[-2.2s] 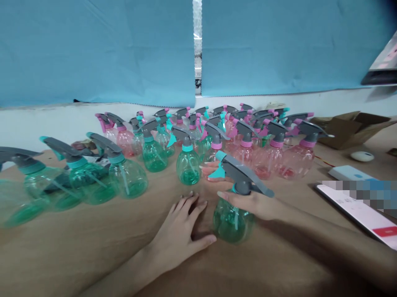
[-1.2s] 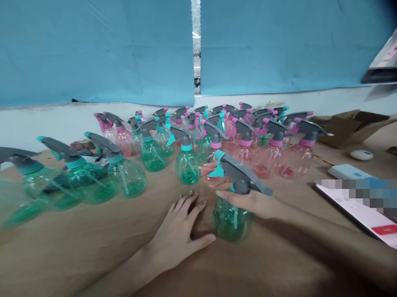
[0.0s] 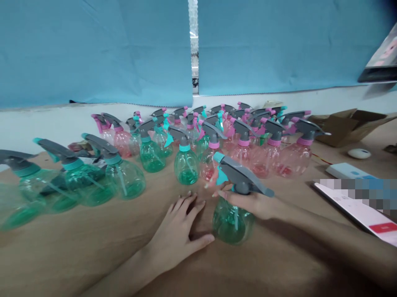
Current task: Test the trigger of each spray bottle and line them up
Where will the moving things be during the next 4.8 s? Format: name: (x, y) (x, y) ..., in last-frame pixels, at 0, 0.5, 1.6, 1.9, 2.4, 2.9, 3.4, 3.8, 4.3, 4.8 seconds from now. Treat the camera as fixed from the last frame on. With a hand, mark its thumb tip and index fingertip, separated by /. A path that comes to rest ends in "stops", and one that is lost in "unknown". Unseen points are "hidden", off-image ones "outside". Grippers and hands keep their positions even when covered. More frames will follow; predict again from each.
green spray bottle with grey head: (234, 208) (232, 207) (231, 205) (233, 207) (232, 207) (232, 207) (227, 207) (196, 206) (156, 206) (153, 188)
left hand: (212, 238)/(207, 203) (212, 239)/(207, 203) (212, 239)/(206, 203) (212, 239)/(206, 203) (212, 238)/(207, 203) (211, 238)/(207, 203) (218, 250)/(210, 202) (205, 234)/(187, 192) (161, 236)/(143, 196) (140, 234)/(130, 203)
right hand: (222, 196)/(210, 190) (215, 194)/(205, 181) (214, 192)/(207, 165) (219, 189)/(214, 183) (215, 192)/(204, 186) (215, 194)/(203, 173) (207, 195)/(202, 176) (171, 197)/(181, 181) (127, 223)/(150, 194) (136, 190)/(152, 169)

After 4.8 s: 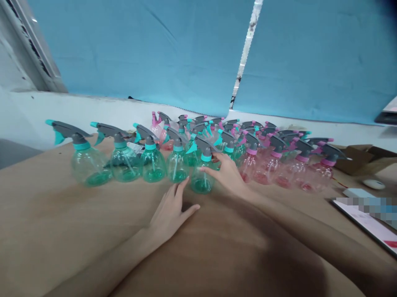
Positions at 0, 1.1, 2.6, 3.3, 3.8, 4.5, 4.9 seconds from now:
green spray bottle with grey head: (203, 172) (201, 158) stops
green spray bottle with grey head: (228, 152) (225, 161) (278, 216) (274, 194) (276, 194) (282, 197) (277, 197)
left hand: (196, 203)/(189, 179) (195, 199)/(193, 185) (280, 246)/(278, 198) (241, 208)/(243, 191) stops
right hand: (201, 169)/(207, 157) (231, 160)/(232, 155) (288, 216)/(268, 178) (272, 176)/(263, 167) (275, 176)/(271, 176) (282, 183)/(275, 179) (275, 184)/(265, 179)

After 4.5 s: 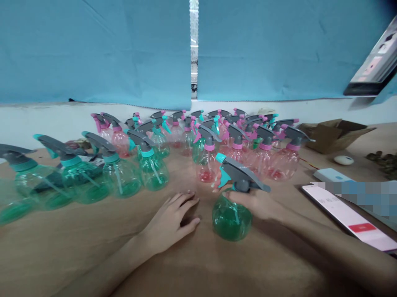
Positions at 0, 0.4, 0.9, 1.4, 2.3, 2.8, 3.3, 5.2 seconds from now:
right hand: (227, 193)/(219, 189) (223, 193)/(213, 188) (223, 195)/(210, 185) (224, 193)/(222, 196) (222, 193)/(215, 192) (221, 190)/(221, 194) (222, 191)/(222, 194) (220, 192)/(219, 193)

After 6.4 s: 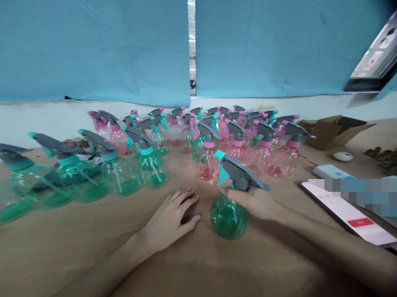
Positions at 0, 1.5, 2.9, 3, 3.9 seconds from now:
green spray bottle with grey head: hidden (229, 205) (229, 206) (229, 206) (183, 175)
left hand: (197, 218)/(200, 199) (197, 218)/(200, 198) (197, 218)/(199, 198) (197, 217)/(199, 198) (175, 224)/(182, 209)

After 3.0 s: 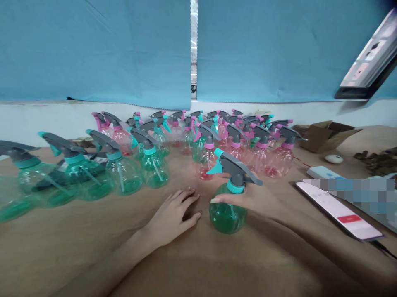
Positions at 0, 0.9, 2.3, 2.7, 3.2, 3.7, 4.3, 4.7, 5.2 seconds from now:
green spray bottle with grey head: (229, 202) (185, 174) (181, 160) stops
pink spray bottle with grey head: (208, 158) (208, 158) (205, 159) (207, 166) (228, 208) (242, 205) (233, 183) stops
left hand: (198, 214)/(200, 197) (177, 221)/(184, 206) (175, 217)/(183, 205) (179, 210)/(183, 197) (231, 235)/(219, 192) (247, 237)/(232, 193) (202, 216)/(205, 189) (203, 216)/(206, 190) (205, 216)/(207, 196)
right hand: (216, 196)/(214, 173) (181, 176)/(187, 159) (205, 157)/(213, 144) (201, 162)/(211, 155) (227, 206)/(227, 176) (236, 186)/(229, 172) (229, 170)/(229, 167) unknown

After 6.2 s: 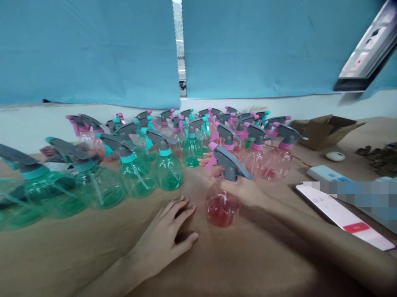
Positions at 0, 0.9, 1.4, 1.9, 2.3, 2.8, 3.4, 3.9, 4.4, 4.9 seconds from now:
right hand: (217, 181)/(213, 176) (218, 183)/(212, 178) (220, 184)/(216, 181) (219, 181)/(212, 173) (219, 181)/(212, 171) (217, 181)/(207, 165) (217, 181)/(205, 167) (218, 183)/(209, 174) (220, 184)/(211, 177) (218, 183)/(207, 168)

